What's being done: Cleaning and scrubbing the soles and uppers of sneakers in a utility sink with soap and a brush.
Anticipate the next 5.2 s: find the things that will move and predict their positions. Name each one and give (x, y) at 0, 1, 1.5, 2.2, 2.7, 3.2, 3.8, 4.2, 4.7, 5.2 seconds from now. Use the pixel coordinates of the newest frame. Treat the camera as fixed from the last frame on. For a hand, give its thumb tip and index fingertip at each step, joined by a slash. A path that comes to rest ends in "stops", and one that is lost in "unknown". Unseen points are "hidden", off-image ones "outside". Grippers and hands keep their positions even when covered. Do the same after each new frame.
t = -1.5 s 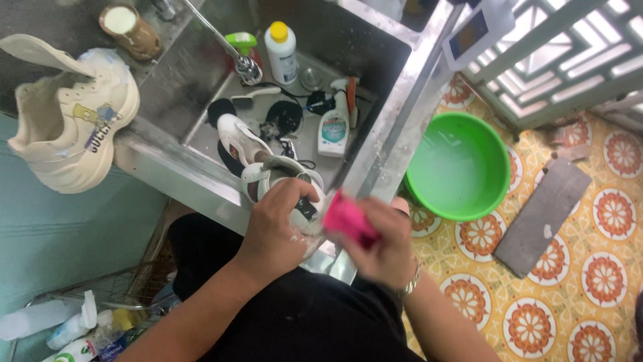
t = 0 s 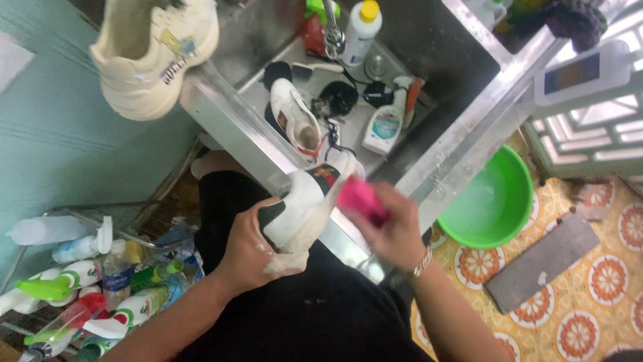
white sneaker with green-red stripe and dark heel tab: (304, 209) (293, 231) (300, 230) (313, 221) (306, 230) (288, 227) (279, 224) (277, 221) (284, 228) (282, 223)
pink scrub brush: (362, 200) (375, 197) (347, 235) (348, 257) (383, 205) (365, 207) (349, 212) (362, 198) (375, 193) (370, 207)
left hand: (307, 263)/(288, 206) (286, 294)/(271, 236) (298, 283)/(279, 222) (305, 286)/(293, 228) (288, 294)/(289, 247) (268, 290)/(253, 223) (255, 280)/(248, 221) (254, 278)/(240, 216) (256, 289)/(242, 221) (253, 269)/(246, 224)
right hand: (341, 229)/(346, 207) (352, 221)/(354, 200) (345, 229)/(350, 207) (339, 268)/(341, 238) (361, 222)/(365, 206) (351, 221)/(357, 208) (344, 215)/(346, 203) (345, 213)/(347, 199) (360, 205)/(362, 194) (356, 215)/(359, 199)

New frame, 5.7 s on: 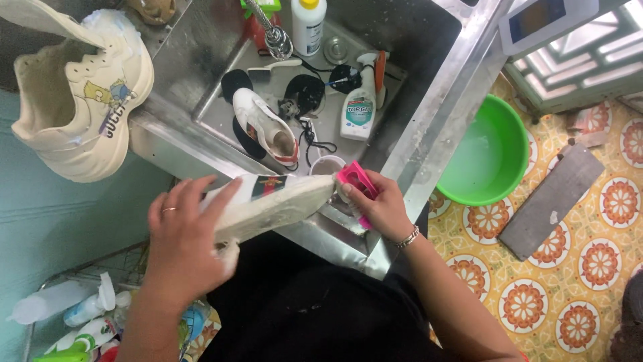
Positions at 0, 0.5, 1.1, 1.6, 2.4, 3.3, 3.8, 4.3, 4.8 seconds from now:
white sneaker with green-red stripe and dark heel tab: (263, 206) (247, 211) (254, 215) (252, 218) (349, 196) (375, 204) (368, 206) (373, 213) (356, 198)
pink scrub brush: (357, 187) (363, 199) (351, 216) (348, 218) (415, 217) (436, 247) (435, 230) (453, 205) (406, 248)
left hand: (238, 244)/(238, 176) (318, 212)/(319, 201) (329, 213)/(325, 197) (327, 214)/(327, 199) (366, 234)/(364, 200) (389, 241)/(394, 202) (379, 236)/(377, 227) (383, 235)/(373, 229) (376, 236)/(366, 226)
right hand: (345, 190)/(347, 181) (346, 209)/(351, 193) (339, 229)/(348, 210) (343, 221)/(348, 203) (400, 226)/(404, 190) (414, 256)/(440, 215) (419, 242)/(441, 203) (422, 237)/(439, 215) (399, 256)/(409, 220)

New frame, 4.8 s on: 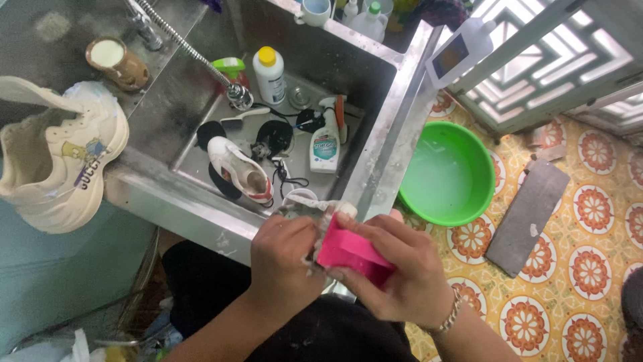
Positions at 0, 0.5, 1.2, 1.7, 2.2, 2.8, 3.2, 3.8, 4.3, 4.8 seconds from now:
white sneaker with green-red stripe and dark heel tab: (313, 216) (323, 231) (300, 242) (265, 267) (267, 272) (249, 278) (250, 282) (249, 274) (244, 269) (255, 269)
pink scrub brush: (354, 251) (376, 208) (350, 224) (306, 267) (319, 251) (299, 250) (313, 225) (309, 227) (279, 265) (293, 248)
left hand: (334, 248)/(324, 239) (328, 250)/(319, 232) (316, 260)/(303, 243) (274, 299)/(262, 257) (271, 310)/(263, 271) (246, 324)/(236, 292) (241, 330)/(232, 297) (240, 324)/(224, 297) (248, 313)/(232, 294) (261, 316)/(251, 295)
right hand: (348, 259)/(354, 228) (353, 229)/(365, 209) (336, 236)/(350, 223) (287, 294)/(295, 258) (299, 284)/(306, 266) (287, 270)/(290, 250) (297, 247)/(301, 236) (292, 253)/(295, 237) (269, 274)/(273, 249) (275, 278)/(275, 252)

